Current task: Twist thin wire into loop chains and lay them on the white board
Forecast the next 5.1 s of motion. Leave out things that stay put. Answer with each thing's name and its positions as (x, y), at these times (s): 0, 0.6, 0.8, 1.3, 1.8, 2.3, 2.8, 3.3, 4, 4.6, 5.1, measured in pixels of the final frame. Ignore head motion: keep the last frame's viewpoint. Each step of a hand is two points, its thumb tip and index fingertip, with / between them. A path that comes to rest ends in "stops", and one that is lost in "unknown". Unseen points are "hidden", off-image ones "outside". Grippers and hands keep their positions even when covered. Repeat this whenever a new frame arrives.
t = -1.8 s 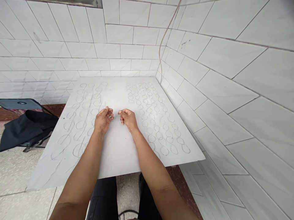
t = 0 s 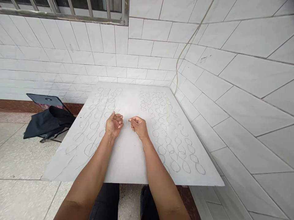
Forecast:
thin wire loop piece: (127, 120) (127, 123) (127, 121) (126, 123) (128, 121) (129, 118) (133, 119) (130, 119) (130, 120) (133, 117) (133, 119)
left hand: (115, 111)/(119, 116) (120, 113)/(118, 120) (118, 113)/(117, 121) (122, 115)/(115, 123) (120, 111)/(119, 120) (126, 116)/(128, 119) (131, 122)/(129, 127) (127, 119)/(127, 125) (128, 119)/(128, 125) (127, 115)/(130, 119) (127, 119)/(131, 124)
right hand: (130, 119)/(131, 122) (129, 121)/(130, 124) (129, 121)/(130, 124) (128, 123)/(129, 126) (130, 121)/(131, 123) (132, 117)/(131, 122) (137, 116)/(135, 117) (132, 119)/(131, 119) (133, 120)/(132, 121) (138, 118)/(136, 119) (136, 120)/(136, 120)

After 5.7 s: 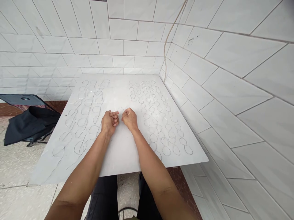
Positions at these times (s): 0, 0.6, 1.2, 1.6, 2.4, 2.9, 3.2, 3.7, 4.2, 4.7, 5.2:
thin wire loop piece: (121, 111) (121, 110) (121, 110) (120, 110) (119, 109) (116, 112) (116, 111) (115, 110) (115, 111) (120, 110) (121, 110)
left hand: (111, 110)/(117, 113) (113, 110)/(119, 113) (120, 110)/(122, 112) (119, 111)/(119, 111) (116, 110)/(116, 112) (114, 111)/(114, 113) (113, 111)/(113, 113) (114, 111)/(112, 115) (114, 113)/(112, 116) (121, 113)/(120, 115) (122, 111)/(121, 114)
right hand: (124, 115)/(124, 114) (124, 114)/(125, 112) (125, 112)/(120, 109) (124, 113)/(118, 112) (125, 112)/(121, 107) (121, 116)/(118, 118) (120, 115)/(117, 118) (119, 116)/(118, 119) (120, 114)/(120, 119) (125, 111)/(122, 114) (125, 111)/(123, 113)

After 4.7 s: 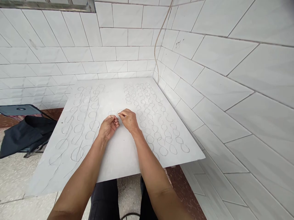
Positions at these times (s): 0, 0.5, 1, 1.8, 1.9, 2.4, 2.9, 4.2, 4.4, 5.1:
thin wire loop piece: (116, 114) (116, 114) (117, 114) (116, 113) (116, 111) (119, 112) (119, 114) (130, 111) stops
left hand: (116, 117)/(115, 119) (117, 115)/(117, 118) (119, 115)/(119, 119) (116, 114)/(116, 118) (115, 114)/(115, 117) (116, 113)/(116, 117) (115, 117)/(115, 120) (115, 116)/(113, 116) (114, 116)/(113, 116) (119, 126)/(120, 119)
right hand: (120, 114)/(118, 118) (121, 115)/(118, 117) (122, 115)/(120, 118) (120, 113)/(118, 110) (124, 110)/(122, 108) (125, 109)/(123, 115) (123, 110)/(122, 115) (133, 110)/(133, 111) (129, 112)/(131, 115) (124, 158)/(123, 160)

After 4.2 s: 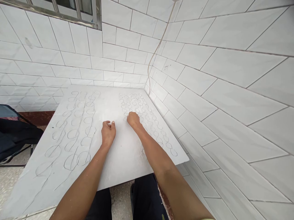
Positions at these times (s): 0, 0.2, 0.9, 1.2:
left hand: (114, 122)/(111, 122) (113, 122)/(111, 122) (116, 132)/(117, 126) (118, 138)/(118, 130)
right hand: (130, 118)/(129, 118) (128, 119)/(129, 122) (123, 164)/(121, 166) (123, 164)/(121, 166)

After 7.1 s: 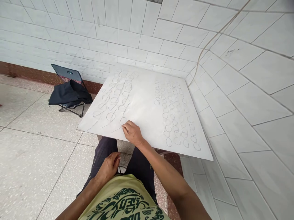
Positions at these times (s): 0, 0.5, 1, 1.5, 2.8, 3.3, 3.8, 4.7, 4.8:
thin wire loop piece: (123, 123) (124, 127) (130, 127) (140, 125) (139, 125) (140, 124) (142, 129) (141, 126) (139, 126)
left hand: (120, 157)/(122, 155) (125, 136)/(124, 129) (130, 129)/(130, 128) (141, 124)/(140, 124) (141, 123)/(140, 125) (142, 125)/(140, 127) (143, 131)/(140, 132) (141, 130)/(138, 130) (141, 129)/(138, 131)
right hand: (124, 127)/(122, 129) (126, 129)/(125, 132) (135, 127)/(133, 131) (146, 123)/(143, 124) (143, 125)/(139, 127) (148, 123)/(142, 123) (150, 127)/(145, 131) (149, 125)/(146, 125) (144, 126)/(144, 125)

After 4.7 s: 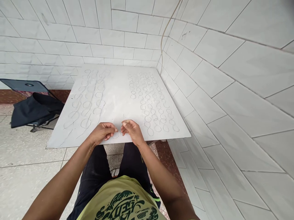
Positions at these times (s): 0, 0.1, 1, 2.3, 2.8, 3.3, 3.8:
left hand: (118, 130)/(116, 132) (118, 130)/(115, 133) (118, 132)/(116, 134) (119, 124)/(119, 126) (120, 125)/(120, 129) (119, 123)/(119, 127) (120, 123)/(120, 127)
right hand: (124, 123)/(123, 124) (120, 126)/(121, 124) (121, 122)/(118, 121) (124, 123)/(123, 126) (122, 123)/(121, 126) (123, 124)/(121, 128) (122, 124)/(121, 131)

